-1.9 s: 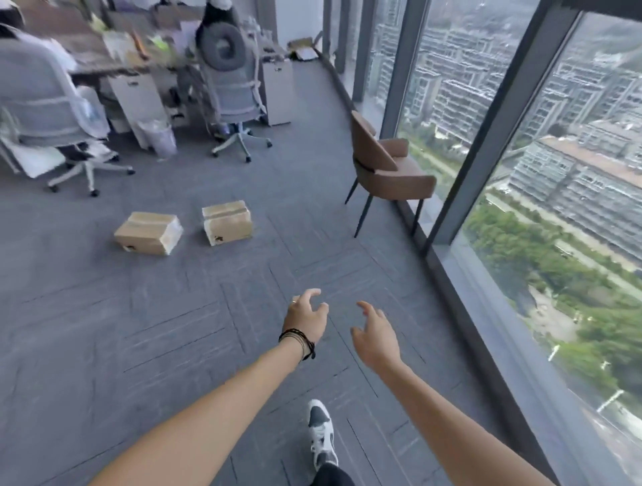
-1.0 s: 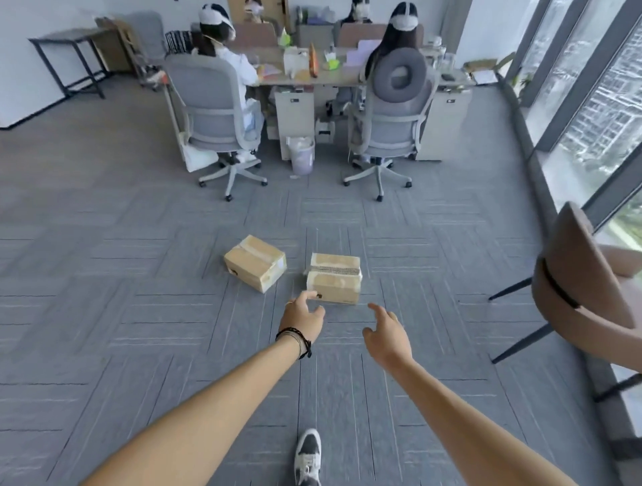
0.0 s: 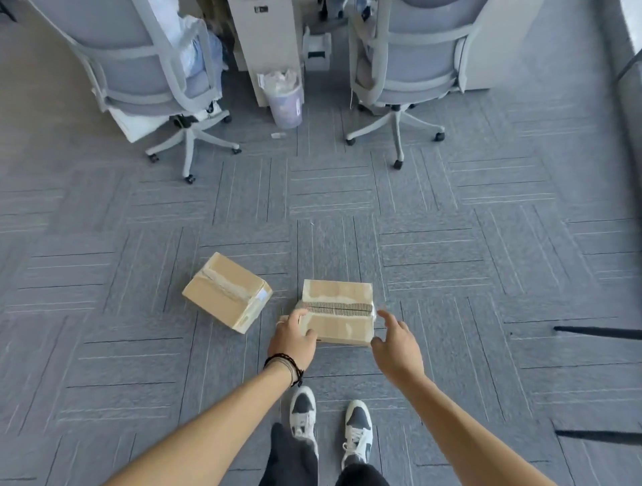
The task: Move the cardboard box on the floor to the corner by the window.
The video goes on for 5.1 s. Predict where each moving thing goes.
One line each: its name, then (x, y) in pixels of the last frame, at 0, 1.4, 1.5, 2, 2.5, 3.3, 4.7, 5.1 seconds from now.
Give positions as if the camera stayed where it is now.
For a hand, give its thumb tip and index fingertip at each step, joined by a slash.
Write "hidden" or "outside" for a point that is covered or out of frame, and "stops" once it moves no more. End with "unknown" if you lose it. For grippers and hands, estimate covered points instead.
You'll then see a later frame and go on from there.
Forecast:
cardboard box with exposed corrugated seam: (337, 311) (338, 310) (338, 308) (365, 295) (442, 302) outside hidden hidden
left hand: (309, 331)/(307, 313) (326, 305)/(306, 283) (325, 303)/(307, 280) (350, 278)/(325, 246) (435, 275)/(411, 219) outside unknown
right hand: (379, 341)/(380, 312) (347, 309)/(367, 291) (347, 307)/(368, 288) (382, 292)/(416, 271) (473, 311)/(543, 299) unknown

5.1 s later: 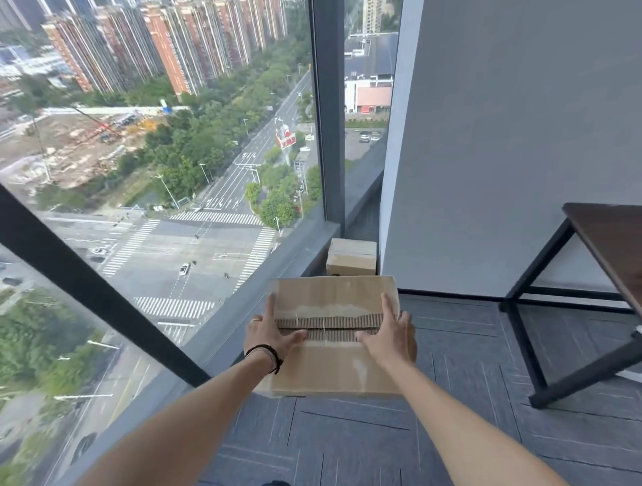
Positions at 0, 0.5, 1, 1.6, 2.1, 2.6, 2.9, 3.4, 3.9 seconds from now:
cardboard box with exposed corrugated seam: (333, 334) (327, 247) (337, 212) (346, 222) (351, 239) stops
left hand: (309, 330)/(272, 291) (310, 240)/(285, 216) (319, 196)/(303, 188) (326, 201)/(319, 201) (334, 218)/(329, 221) (336, 222)/(329, 223) (337, 196)/(330, 197) (331, 149)/(324, 150) (305, 144)/(295, 147)
right hand: (355, 330)/(386, 291) (343, 240)/(367, 218) (352, 200)/(368, 188) (363, 213)/(371, 203) (370, 230)/(375, 227) (368, 231)/(375, 229) (362, 200)/(368, 198) (346, 151)/(351, 149) (315, 139)/(315, 135)

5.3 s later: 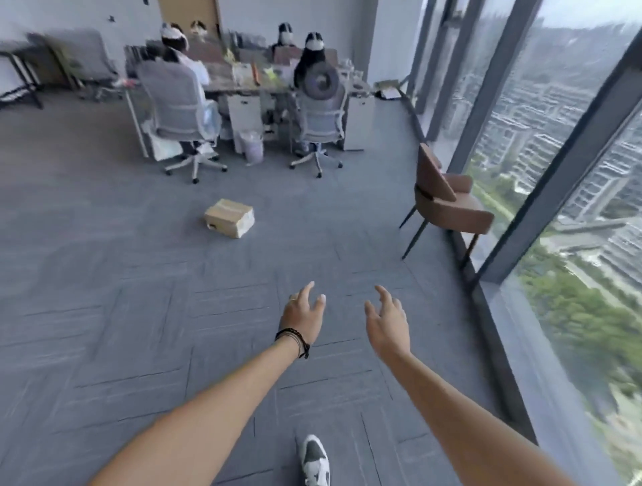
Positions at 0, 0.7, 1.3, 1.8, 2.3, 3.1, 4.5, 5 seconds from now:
cardboard box with clear-taped seam: (230, 217) (230, 217) (230, 217) (230, 217) (230, 217) (225, 220) (222, 174) (246, 175)
left hand: (322, 294)/(313, 284) (219, 198)/(210, 196) (180, 158)/(175, 157) (158, 140)/(154, 139) (167, 130)/(166, 130) (207, 189)/(208, 184) (195, 132)/(195, 123) (214, 127)/(221, 116)
right hand: (369, 304)/(378, 289) (255, 197)/(259, 190) (205, 155)/(209, 151) (179, 136)/(182, 134) (188, 131)/(194, 130) (221, 195)/(230, 193) (206, 139)/(221, 137) (223, 137)/(236, 137)

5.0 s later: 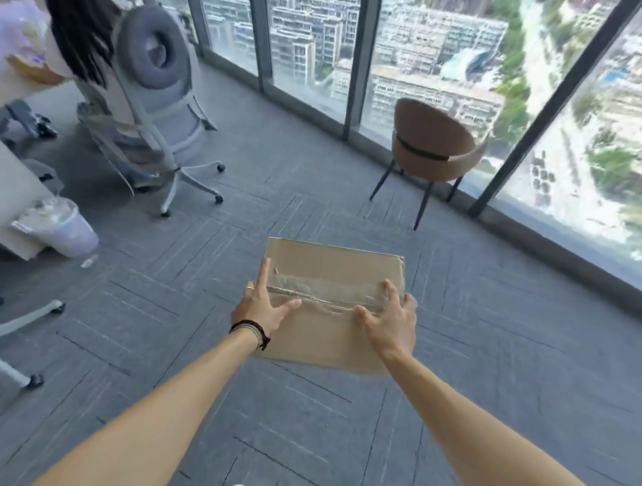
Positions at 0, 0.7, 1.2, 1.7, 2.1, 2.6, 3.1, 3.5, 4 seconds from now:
cardboard box with clear-taped seam: (329, 305) (605, 367) outside outside outside outside outside outside outside
left hand: (301, 298)/(266, 256) outside outside outside outside outside outside outside outside
right hand: (357, 304)/(385, 281) outside outside outside outside outside outside outside outside

